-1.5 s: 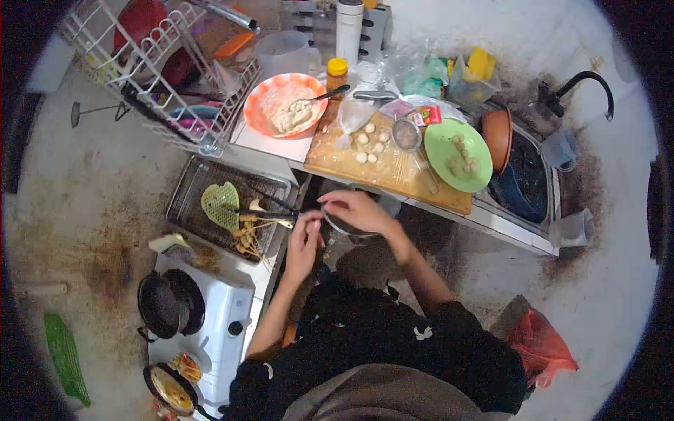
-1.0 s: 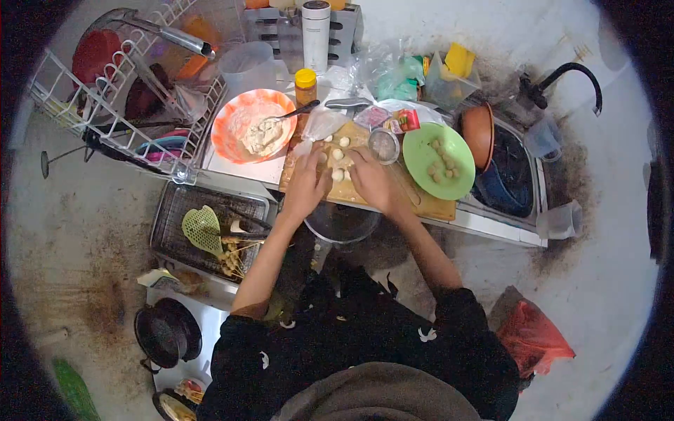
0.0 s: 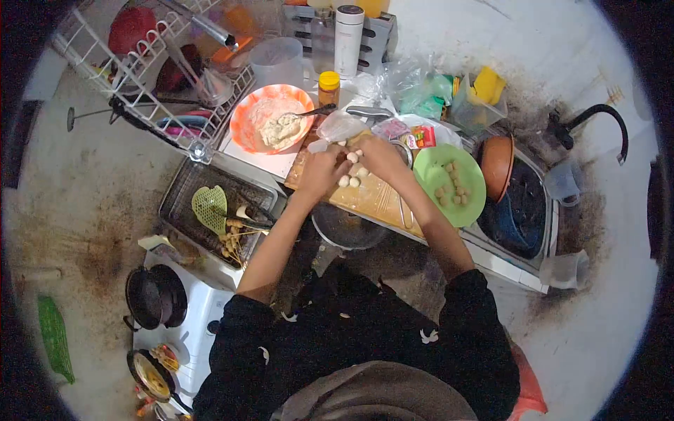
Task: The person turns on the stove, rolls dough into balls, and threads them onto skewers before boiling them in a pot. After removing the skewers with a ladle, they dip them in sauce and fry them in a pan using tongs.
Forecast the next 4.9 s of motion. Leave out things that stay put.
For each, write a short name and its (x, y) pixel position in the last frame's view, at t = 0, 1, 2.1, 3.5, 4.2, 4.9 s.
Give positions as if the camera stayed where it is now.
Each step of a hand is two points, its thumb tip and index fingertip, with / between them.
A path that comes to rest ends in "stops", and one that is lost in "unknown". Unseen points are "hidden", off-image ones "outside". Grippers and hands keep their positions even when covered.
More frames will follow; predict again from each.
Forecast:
white dough ball: (359, 153) (165, 316) (129, 328) hidden hidden hidden
white dough ball: (276, 226) (196, 336) (169, 349) hidden hidden hidden
white dough ball: (354, 182) hidden hidden hidden (352, 181) (277, 229)
white dough ball: (343, 181) hidden hidden hidden (342, 179) (267, 264)
left hand: (348, 162)/(346, 151) (199, 338)/(193, 330) (174, 350)/(174, 344) (240, 318)/(238, 305) (328, 176)/(337, 154) (266, 271)/(258, 260)
right hand: (358, 152)/(356, 152) (170, 315)/(166, 306) (166, 355)/(161, 348) (239, 300)/(237, 290) (346, 186)/(345, 171) (279, 240)/(273, 226)

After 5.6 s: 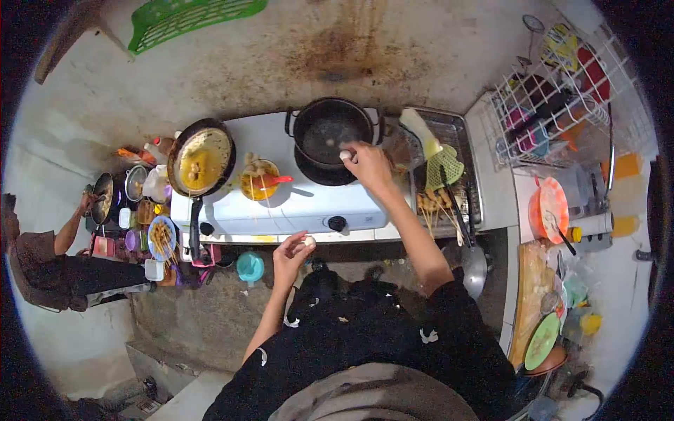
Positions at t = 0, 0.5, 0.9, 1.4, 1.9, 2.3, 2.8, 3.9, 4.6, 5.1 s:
white dough ball: (345, 156) (330, 157) (330, 157) (330, 157) hidden hidden hidden hidden hidden hidden
white dough ball: (309, 241) (312, 228) (332, 220) hidden hidden hidden hidden hidden hidden hidden
white dough ball: hidden hidden hidden hidden hidden hidden (554, 293) (474, 257) (347, 151) hidden
white dough ball: hidden hidden hidden hidden hidden hidden (546, 295) (448, 275) (297, 237) (310, 207)
left hand: (311, 247)/(306, 233) (313, 233)/(311, 221) (326, 228)/(325, 218) (324, 237)/(323, 224) (376, 260)/(383, 248) (454, 297)/(464, 291) (542, 300)/(552, 290) (447, 282)/(449, 271) (297, 243)/(297, 232) (313, 208)/(312, 196)
right hand: (347, 157)/(347, 149) (331, 203)/(331, 196) (335, 227)/(336, 215) (351, 151)/(351, 146) (406, 233)/(409, 226) (498, 289)/(501, 280) (556, 299)/(559, 291) (477, 259)/(474, 250) (348, 152)/(349, 146) (314, 214)/(312, 201)

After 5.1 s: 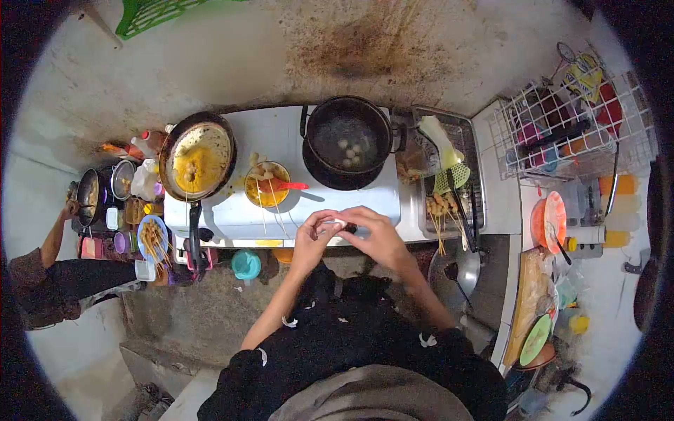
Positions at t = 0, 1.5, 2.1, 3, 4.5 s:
white dough ball: (565, 312) (565, 312) (565, 312) (527, 290) hidden
white dough ball: hidden hidden (555, 279) (478, 273) hidden
left hand: (339, 226)/(336, 211) (501, 297)/(509, 287) (551, 283)/(555, 276) (475, 279)/(478, 269) (373, 259)/(372, 249)
right hand: (344, 234)/(340, 219) (520, 301)/(524, 294) (548, 322)/(556, 317) (501, 285)/(503, 276) (395, 240)/(395, 233)

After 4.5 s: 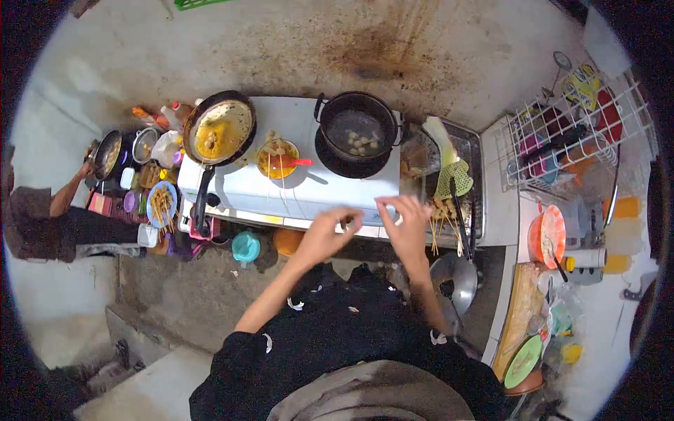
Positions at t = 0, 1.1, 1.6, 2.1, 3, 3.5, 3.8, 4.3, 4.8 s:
cream plastic ladle: (461, 231) (461, 231) (457, 234) (465, 236) (446, 245) (420, 178) (386, 134) (368, 135) (369, 138)
left hand: (359, 225)/(360, 216) (405, 280)/(407, 269) (407, 286)/(410, 275) (413, 291)/(415, 281) (455, 266)/(456, 256) (416, 248)/(415, 233) (347, 252)/(348, 242) (317, 229)/(317, 219) (319, 233)/(320, 223)
right hand: (382, 207)/(382, 202) (460, 240)/(477, 229) (454, 251)/(454, 250) (473, 257)/(466, 255) (456, 284)/(447, 283) (432, 209)/(435, 198) (406, 136)/(407, 133) (382, 136)/(379, 129) (384, 140)/(382, 135)

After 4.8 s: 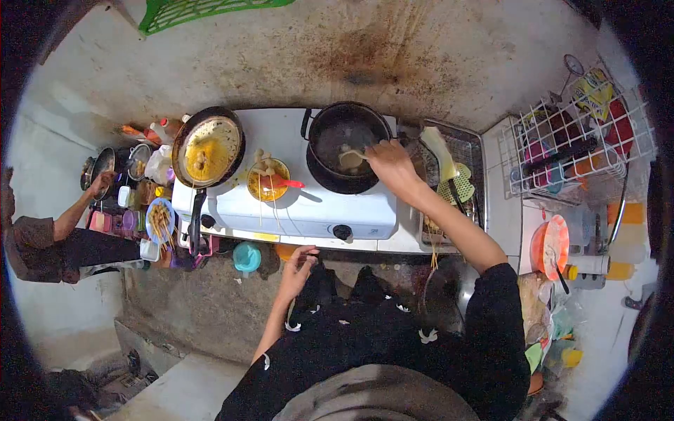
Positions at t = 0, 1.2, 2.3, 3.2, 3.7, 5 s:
cream plastic ladle: (361, 156) (364, 141) (373, 154) (370, 137) (429, 184) (468, 238)
left hand: (313, 259)/(314, 248) (310, 264)/(310, 252) (314, 266)/(315, 255) (316, 267)/(318, 255) (352, 269)/(358, 259) (439, 308)/(442, 299)
right hand: (377, 161)/(374, 156) (373, 147)/(371, 142) (385, 162)/(384, 158) (386, 158)/(385, 149) (446, 215)/(438, 205) (473, 261)/(477, 252)

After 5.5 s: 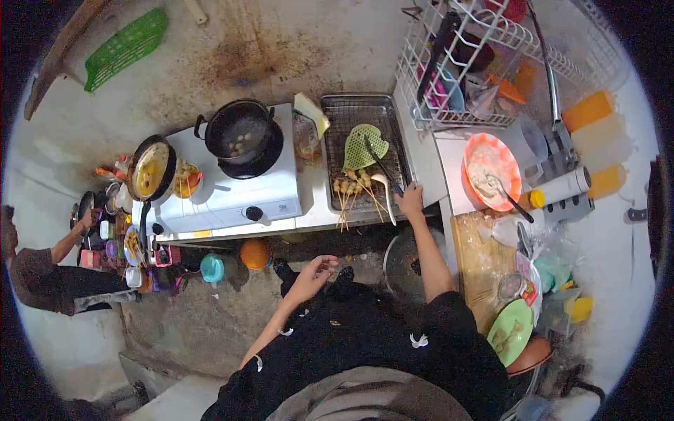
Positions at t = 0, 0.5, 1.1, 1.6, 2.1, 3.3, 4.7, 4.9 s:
black and steel tongs: (385, 171) (394, 169) (196, 192) (150, 171) (153, 167) (153, 177) (149, 178) (150, 181)
black stove knob: (158, 228) (158, 228) (158, 228) (158, 228) (158, 228) (150, 229) (142, 229) (142, 229)
left hand: (332, 271)/(334, 259) (308, 281)/(310, 269) (189, 294)/(189, 283) (142, 271)/(142, 263) (131, 245)/(132, 239) (151, 229)/(154, 236) (141, 252)/(146, 255) (139, 253)/(143, 254)
right hand: (394, 195)/(414, 184) (386, 193)/(408, 183) (187, 240)/(201, 219) (140, 186)/(155, 183) (140, 185)/(156, 182) (138, 196)/(152, 202) (135, 199)/(152, 208) (136, 201)/(153, 208)

